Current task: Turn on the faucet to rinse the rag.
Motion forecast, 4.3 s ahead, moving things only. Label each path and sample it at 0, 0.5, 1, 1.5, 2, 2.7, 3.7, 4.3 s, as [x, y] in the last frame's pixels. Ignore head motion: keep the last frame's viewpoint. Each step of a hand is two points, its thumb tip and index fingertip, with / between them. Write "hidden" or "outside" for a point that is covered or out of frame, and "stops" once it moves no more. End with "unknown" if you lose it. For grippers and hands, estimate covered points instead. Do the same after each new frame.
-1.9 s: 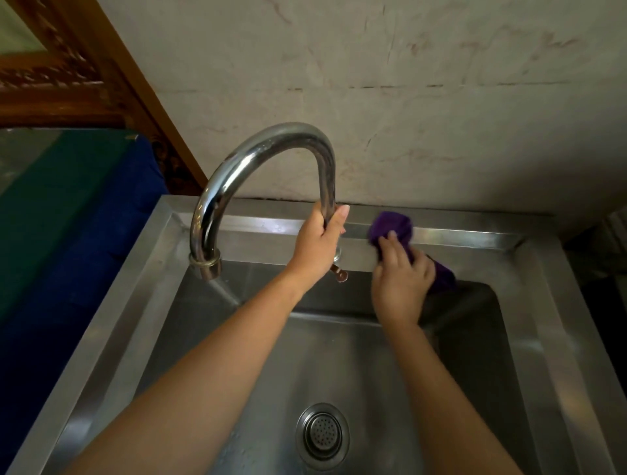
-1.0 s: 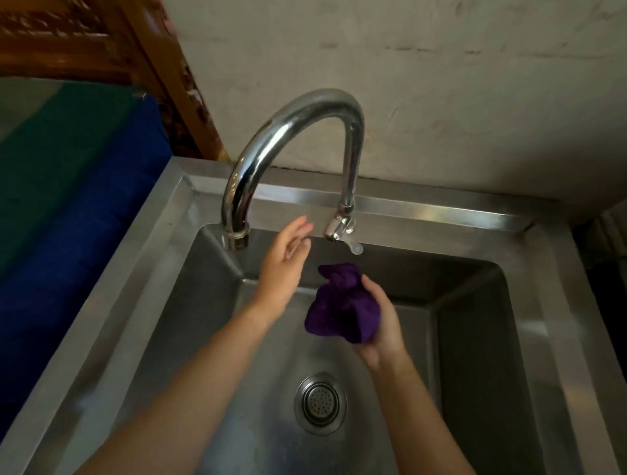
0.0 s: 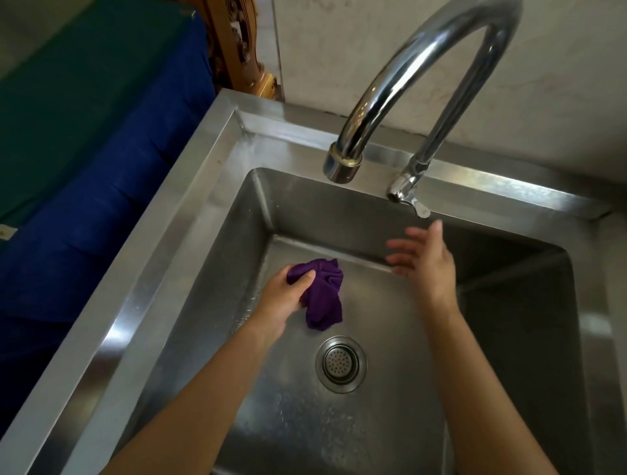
purple rag: [320, 291] [318, 284] [317, 276] [318, 277] [331, 292] [317, 277] [322, 273] [316, 274]
small chrome faucet handle: [418, 207] [412, 202] [410, 198] [409, 198] [419, 200] stops
left hand: [313, 273]/[312, 269] [307, 271]/[310, 270] [306, 263]/[307, 263] [309, 266]/[310, 265] [318, 279]/[324, 274] [301, 280]/[304, 276] [313, 247]/[325, 251] [317, 250]/[325, 260]
right hand: [435, 222]/[404, 231] [411, 191]/[408, 214] [410, 190]/[409, 209] [411, 187]/[409, 210] [377, 274]/[364, 285] [329, 261]/[327, 255] [338, 257]/[340, 248] [327, 234]/[331, 246]

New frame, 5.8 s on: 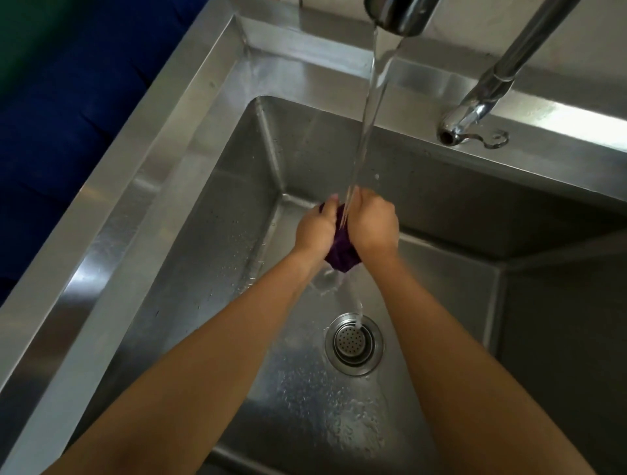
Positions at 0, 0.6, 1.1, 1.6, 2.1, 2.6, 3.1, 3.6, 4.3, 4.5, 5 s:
purple rag: [342, 245] [338, 246] [336, 262] [337, 235] [342, 231] [342, 233] [342, 234] [355, 242] [338, 246] [337, 248] [347, 242]
small chrome faucet handle: [489, 140] [489, 140] [489, 140] [489, 140] [489, 140] [489, 140] [489, 140] [489, 140] [475, 135] [472, 139] [471, 146]
left hand: [342, 192]/[353, 217] [339, 218]/[352, 238] [337, 213]/[346, 229] [332, 214]/[347, 223] [334, 192]/[356, 207] [327, 185]/[342, 222] [334, 209]/[349, 222] [347, 206]/[354, 223] [331, 218]/[334, 226] [330, 222]/[334, 230] [342, 210]/[345, 219]
right hand: [358, 182]/[355, 205] [358, 179]/[356, 197] [352, 179]/[354, 194] [356, 207]/[357, 204] [348, 213]/[361, 189] [357, 193]/[362, 208] [366, 208]/[356, 207] [511, 164]/[452, 170] [498, 124]/[460, 141] [496, 130]/[461, 145] [490, 150]/[453, 151]

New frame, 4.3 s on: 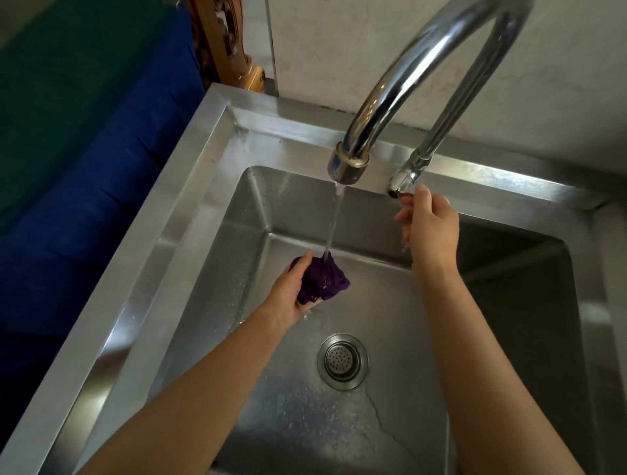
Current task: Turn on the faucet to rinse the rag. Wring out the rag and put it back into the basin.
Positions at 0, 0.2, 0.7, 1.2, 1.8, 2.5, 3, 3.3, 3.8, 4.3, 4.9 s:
purple rag: [321, 277] [321, 279] [328, 273] [359, 289] [381, 329] [390, 321] [398, 315] [395, 316] [396, 320] [394, 320] [423, 306]
left hand: [314, 255]/[317, 260] [314, 258]/[317, 263] [323, 248]/[325, 254] [353, 256]/[367, 274] [368, 292]/[384, 313] [394, 317]/[404, 335] [382, 283]/[395, 312] [399, 285]/[403, 312] [391, 294]/[403, 315] [384, 287]/[399, 322] [418, 266]/[407, 296]
right hand: [425, 187]/[402, 199] [424, 191]/[402, 202] [423, 203]/[398, 205] [352, 299]/[357, 260] [391, 296]/[392, 309] [387, 307]/[389, 295] [417, 286]/[401, 301] [416, 280]/[401, 295] [402, 304]/[395, 296] [403, 291]/[401, 325] [437, 274]/[430, 309]

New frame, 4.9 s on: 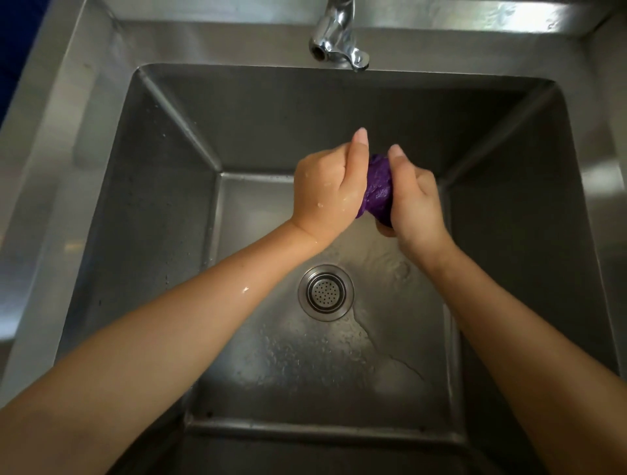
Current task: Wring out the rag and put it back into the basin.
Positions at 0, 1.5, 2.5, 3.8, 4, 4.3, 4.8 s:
purple rag: [377, 188] [438, 192] hidden hidden hidden hidden hidden
left hand: [358, 132]/[354, 179] [430, 126]/[449, 172] unknown
right hand: [393, 147]/[387, 190] [479, 126]/[469, 180] unknown

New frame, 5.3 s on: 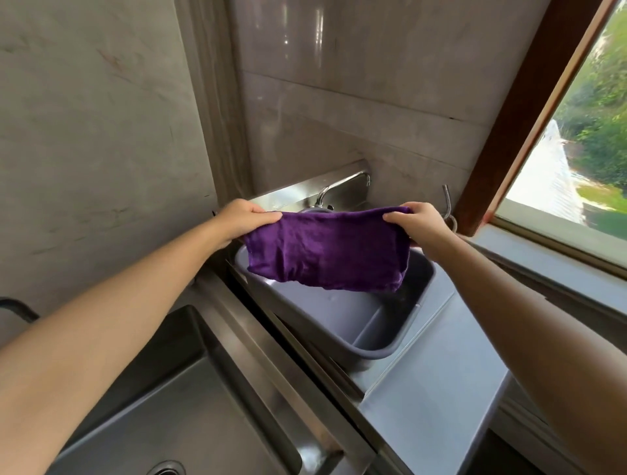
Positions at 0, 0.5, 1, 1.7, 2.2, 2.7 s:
purple rag: [328, 250] [322, 252] [318, 228] [335, 235] [322, 240] [320, 282]
left hand: [282, 217]/[275, 228] [335, 199]/[335, 223] [299, 205]/[313, 196] [300, 220]/[321, 245] [298, 218]/[301, 226] [294, 267]/[296, 266]
right hand: [384, 218]/[385, 219] [337, 238]/[309, 224] [343, 244]/[335, 252] [352, 186]/[352, 198] [332, 203]/[331, 207] [324, 253]/[334, 265]

